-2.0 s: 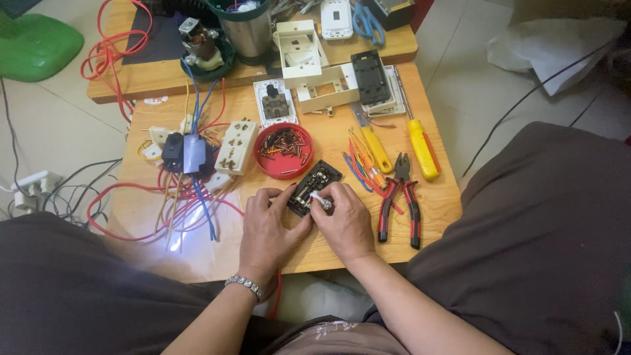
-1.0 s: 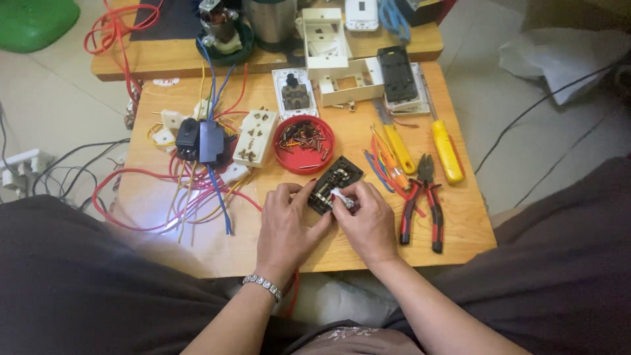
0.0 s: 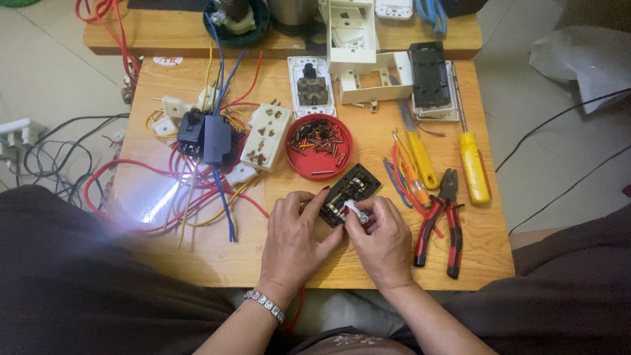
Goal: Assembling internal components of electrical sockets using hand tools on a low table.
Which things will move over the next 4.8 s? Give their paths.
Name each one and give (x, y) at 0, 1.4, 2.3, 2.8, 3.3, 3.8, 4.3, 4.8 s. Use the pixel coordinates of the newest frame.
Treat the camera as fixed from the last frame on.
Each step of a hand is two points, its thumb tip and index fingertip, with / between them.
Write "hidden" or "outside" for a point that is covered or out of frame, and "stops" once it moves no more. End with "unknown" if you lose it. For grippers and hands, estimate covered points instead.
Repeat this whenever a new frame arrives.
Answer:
black socket base with brass contacts: (349, 195) (353, 201) (344, 209) stops
small white cloth wad: (357, 212) (384, 167) (333, 193) (337, 196) stops
right hand: (349, 214)/(356, 211) (392, 177)/(389, 168) (346, 193)/(337, 191) stops

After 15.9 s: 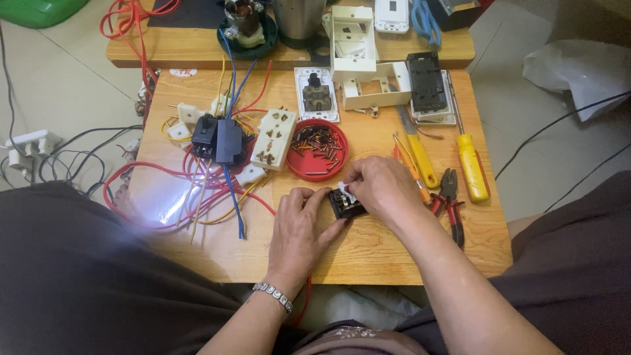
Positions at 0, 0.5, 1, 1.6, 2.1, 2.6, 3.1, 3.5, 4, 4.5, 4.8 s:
small white cloth wad: (346, 191) (346, 190) (345, 194) (344, 185) (361, 177) (368, 169) (383, 177) (371, 177) (383, 183) (371, 174) (380, 181)
right hand: (356, 186)/(351, 191) (355, 186)/(350, 191) (353, 191)/(348, 195) (351, 182)/(348, 184) (368, 180)/(365, 173) (374, 172)/(374, 161) (394, 181)/(391, 170) (383, 189)/(373, 173) (391, 183)/(385, 180) (381, 182)/(367, 169) (382, 189)/(380, 179)

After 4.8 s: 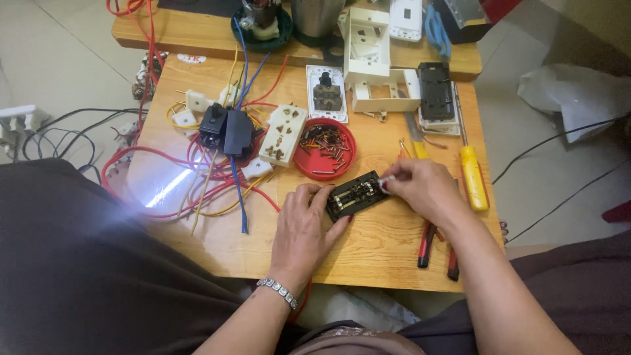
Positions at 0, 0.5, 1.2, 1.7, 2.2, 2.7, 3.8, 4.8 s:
black socket base with brass contacts: (356, 195) (356, 195) (354, 192) (353, 204) (351, 207) (344, 217) (343, 216) (346, 199)
small white cloth wad: (385, 183) (384, 181) (391, 205) (374, 196) (367, 195) (357, 215) (388, 197) (382, 199)
left hand: (349, 222)/(333, 188) (349, 221)/(333, 188) (347, 219)/(330, 183) (364, 241)/(342, 183) (366, 242)/(345, 190) (366, 249)/(343, 185) (344, 261)/(351, 189) (355, 222)/(350, 186)
right hand: (387, 191)/(385, 181) (384, 187)/(384, 178) (391, 212)/(394, 199) (375, 203)/(375, 190) (372, 205)/(370, 191) (365, 219)/(360, 212) (396, 204)/(392, 187) (389, 212)/(383, 190)

